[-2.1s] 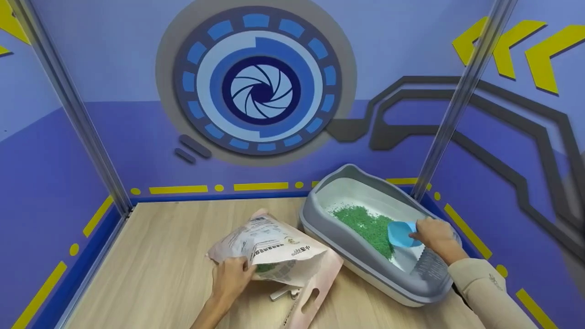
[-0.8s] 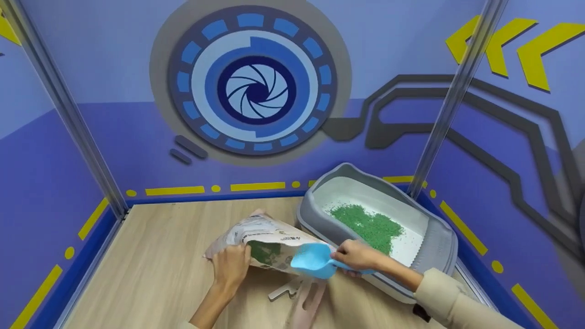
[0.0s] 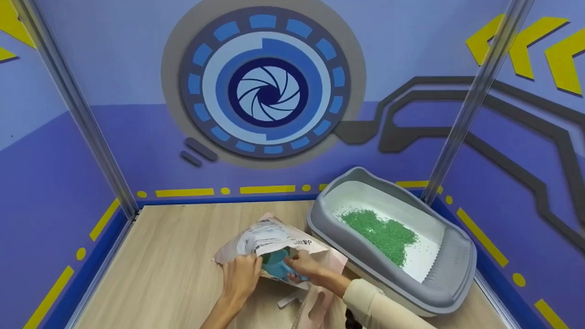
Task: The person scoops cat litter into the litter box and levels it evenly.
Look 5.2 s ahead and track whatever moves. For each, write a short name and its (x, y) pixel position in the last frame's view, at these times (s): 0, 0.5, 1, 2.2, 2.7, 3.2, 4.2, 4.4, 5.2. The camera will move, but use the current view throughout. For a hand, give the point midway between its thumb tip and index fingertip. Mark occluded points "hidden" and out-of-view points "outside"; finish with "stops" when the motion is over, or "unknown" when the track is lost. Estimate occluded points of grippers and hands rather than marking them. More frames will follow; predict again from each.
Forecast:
blue plastic scoop: (282, 265) (274, 267) (277, 270) (296, 267) (321, 258) (361, 206) (395, 224) (407, 230) (425, 221)
right hand: (289, 266) (279, 259) (282, 273) (313, 296) (352, 279) (388, 224) (409, 230) (417, 233) (431, 223)

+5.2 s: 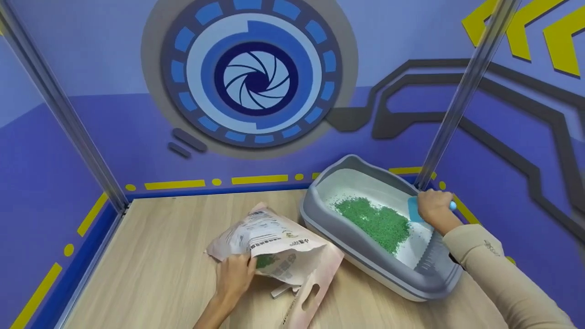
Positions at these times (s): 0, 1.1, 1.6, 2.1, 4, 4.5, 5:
blue plastic scoop: (418, 208) (324, 268) (303, 261) (285, 256) (270, 257) (274, 261) (279, 258)
left hand: (255, 265) (252, 258) (252, 251) (252, 254) (254, 261) stops
right hand: (424, 211) (343, 270) unknown

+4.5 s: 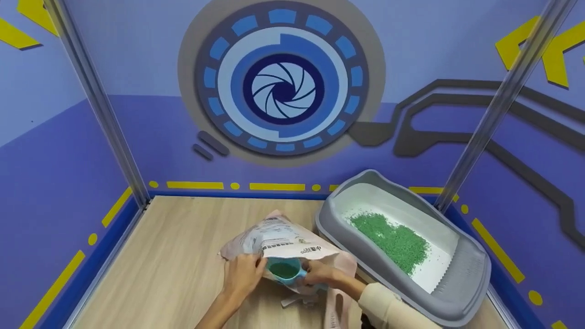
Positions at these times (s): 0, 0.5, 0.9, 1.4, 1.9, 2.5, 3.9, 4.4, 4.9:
blue plastic scoop: (286, 271) (292, 268) (290, 267) (290, 268) (337, 259) (385, 212) (378, 207) (390, 209) (402, 212)
right hand: (303, 282) (307, 280) (304, 284) (310, 276) (370, 259) (401, 222) (387, 222) unknown

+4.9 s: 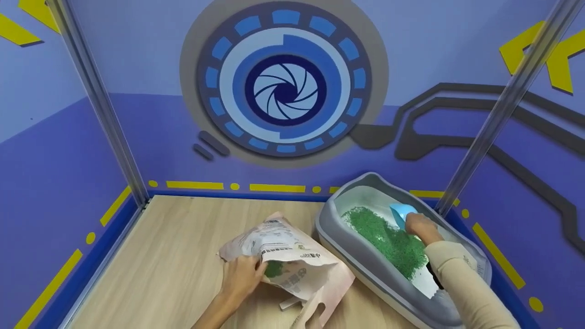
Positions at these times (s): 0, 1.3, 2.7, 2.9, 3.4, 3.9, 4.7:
blue plastic scoop: (403, 216) (335, 284) (279, 266) (280, 262) (292, 268) (337, 252) (408, 228)
right hand: (412, 231) (363, 287) (284, 269) (288, 265) (302, 291) unknown

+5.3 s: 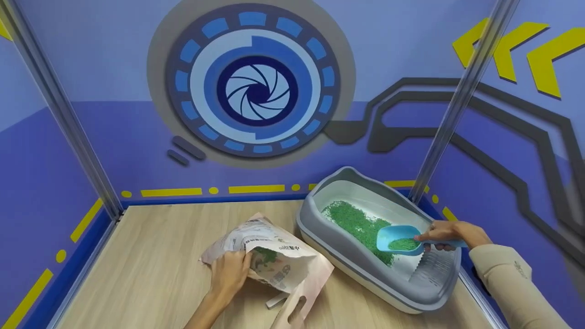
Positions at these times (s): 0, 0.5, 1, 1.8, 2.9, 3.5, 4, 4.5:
blue plastic scoop: (402, 240) (412, 246) (423, 231) (374, 222) (385, 229) (396, 229) (400, 236) (397, 230)
pink cat litter bag: (267, 257) (267, 257) (268, 258) (264, 266) (261, 276) stops
left hand: (250, 262) (250, 264) (252, 256) (257, 292) (259, 287) stops
right hand: (424, 249) (433, 253) (435, 236) (391, 239) (398, 233) (408, 230) (408, 222) (403, 215)

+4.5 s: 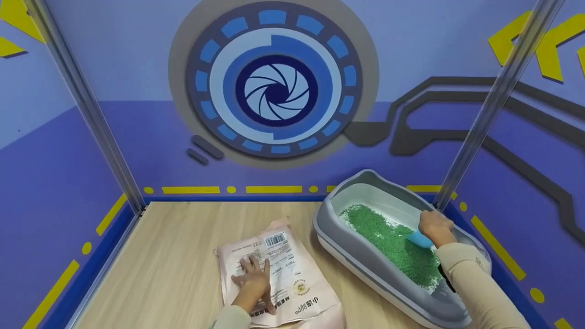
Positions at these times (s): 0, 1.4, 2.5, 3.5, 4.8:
blue plastic scoop: (420, 239) hidden (401, 225) (419, 245) (398, 205)
right hand: (427, 224) (401, 224) (405, 226) (423, 233) (407, 222)

